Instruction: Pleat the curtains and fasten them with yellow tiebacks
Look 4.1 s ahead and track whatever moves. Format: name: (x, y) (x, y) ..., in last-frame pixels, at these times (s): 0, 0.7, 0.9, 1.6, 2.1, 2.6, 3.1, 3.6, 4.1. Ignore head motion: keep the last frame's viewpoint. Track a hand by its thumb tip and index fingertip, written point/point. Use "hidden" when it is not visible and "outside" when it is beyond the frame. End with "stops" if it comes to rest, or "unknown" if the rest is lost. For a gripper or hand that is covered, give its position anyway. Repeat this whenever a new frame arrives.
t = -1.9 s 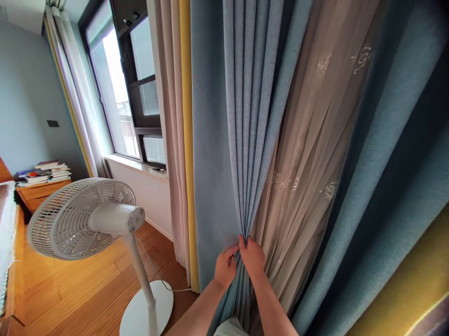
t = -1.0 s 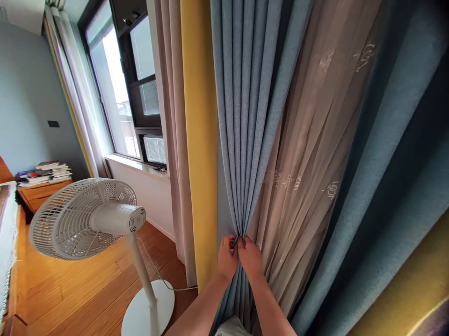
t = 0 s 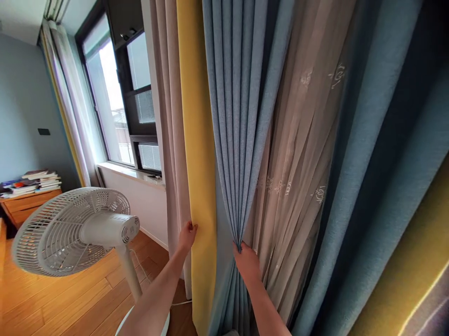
blue, yellow and beige curtain: (224, 154) (222, 156) (224, 156) (225, 158) (226, 159) (235, 157) stops
left hand: (199, 225)/(197, 226) (225, 251)/(225, 243) (220, 256)/(228, 248) (193, 220)/(192, 218) (195, 237)/(195, 236) (236, 248)/(237, 248) (237, 257)/(241, 255) (190, 216)/(183, 211) (213, 233)/(214, 234)
right hand: (235, 243)/(237, 249) (224, 239)/(230, 247) (227, 239)/(233, 245) (229, 241)/(233, 248) (232, 242)/(236, 246) (242, 245)/(243, 252) (236, 242)/(243, 250) stops

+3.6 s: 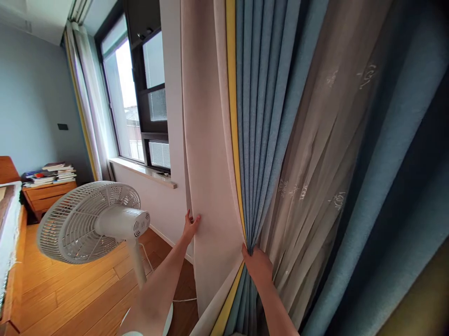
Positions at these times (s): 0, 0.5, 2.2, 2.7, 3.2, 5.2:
blue, yellow and beige curtain: (246, 154) (248, 157) (219, 159) (216, 159) (213, 157) (233, 169)
sheer embroidered curtain: (312, 173) (312, 173) (312, 173) (312, 173) (301, 179) (297, 184)
left hand: (199, 214)/(191, 209) (222, 232)/(223, 233) (212, 238)/(214, 237) (210, 239)/(211, 237) (207, 235)/(209, 233) (210, 231)/(215, 233)
right hand: (244, 245)/(248, 250) (243, 242)/(249, 246) (224, 251)/(224, 237) (231, 238)/(233, 243) (283, 241)/(294, 236) (216, 252)/(216, 252)

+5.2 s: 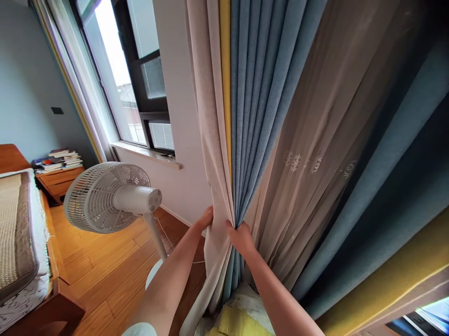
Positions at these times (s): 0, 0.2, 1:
left hand: (219, 204)/(224, 207) (221, 211)/(226, 213) (235, 222)/(224, 203)
right hand: (227, 221)/(226, 221) (230, 225)/(226, 223) (223, 241)/(219, 226)

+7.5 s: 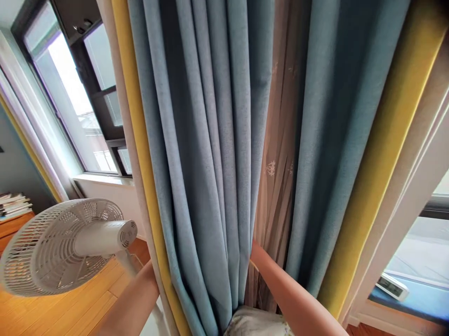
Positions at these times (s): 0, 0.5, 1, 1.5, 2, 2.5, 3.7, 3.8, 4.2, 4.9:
blue, yellow and beige curtain: hidden hidden (199, 165) (212, 158) (211, 157) (206, 155) (210, 146) (211, 146) stops
yellow fabric tieback: hidden hidden hidden (231, 233) (237, 228) (232, 220) (225, 213) (226, 214) (236, 215) (232, 222)

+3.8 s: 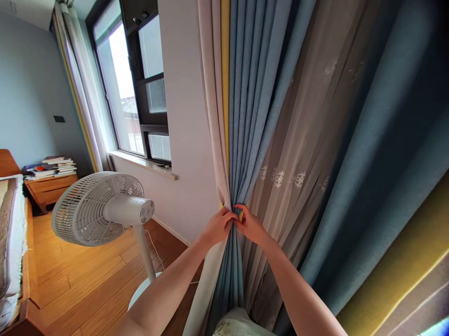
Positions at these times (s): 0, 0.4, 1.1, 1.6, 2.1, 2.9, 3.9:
yellow fabric tieback: (240, 216) (251, 219) (245, 225) (251, 225) (245, 228) (242, 223) (211, 211)
left hand: (231, 220)/(239, 218) (233, 217)/(237, 214) (238, 213)/(237, 211) (233, 214)/(232, 214) (241, 214)/(237, 215) (232, 217)/(230, 209) (202, 212)/(203, 216)
right hand: (237, 221)/(234, 207) (247, 221)/(249, 213) (243, 219)/(243, 224) (250, 213)/(251, 219) (248, 228)/(240, 224) (244, 217)/(240, 216) (236, 211)/(238, 213)

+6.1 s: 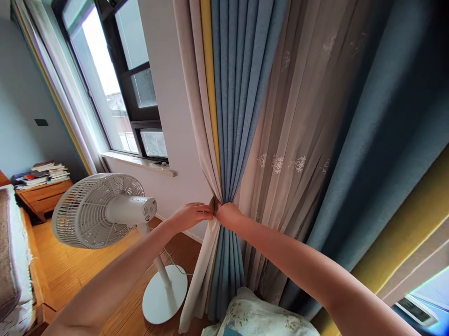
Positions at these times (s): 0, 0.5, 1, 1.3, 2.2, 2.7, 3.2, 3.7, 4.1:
blue, yellow and beige curtain: (226, 145) (229, 143) (234, 144) (233, 143) (232, 142) (231, 144) (230, 137) (232, 137) (235, 136)
yellow fabric tieback: (215, 213) (221, 220) (232, 223) (228, 225) (231, 220) (232, 220) (234, 218) (235, 218) (234, 210)
left hand: (208, 217)/(213, 219) (217, 215)/(219, 218) (226, 211)/(227, 215) (226, 220)/(226, 216) (233, 215)/(230, 215) (231, 214)/(230, 211) (233, 216)/(231, 215) (235, 214)/(230, 216) (260, 253)/(262, 250)
right hand: (223, 217)/(217, 218) (225, 216)/(222, 220) (232, 218)/(227, 218) (230, 214)/(227, 213) (232, 210)/(226, 203) (236, 209)/(228, 202) (231, 225)/(226, 226) (232, 221)/(228, 224) (249, 264)/(245, 265)

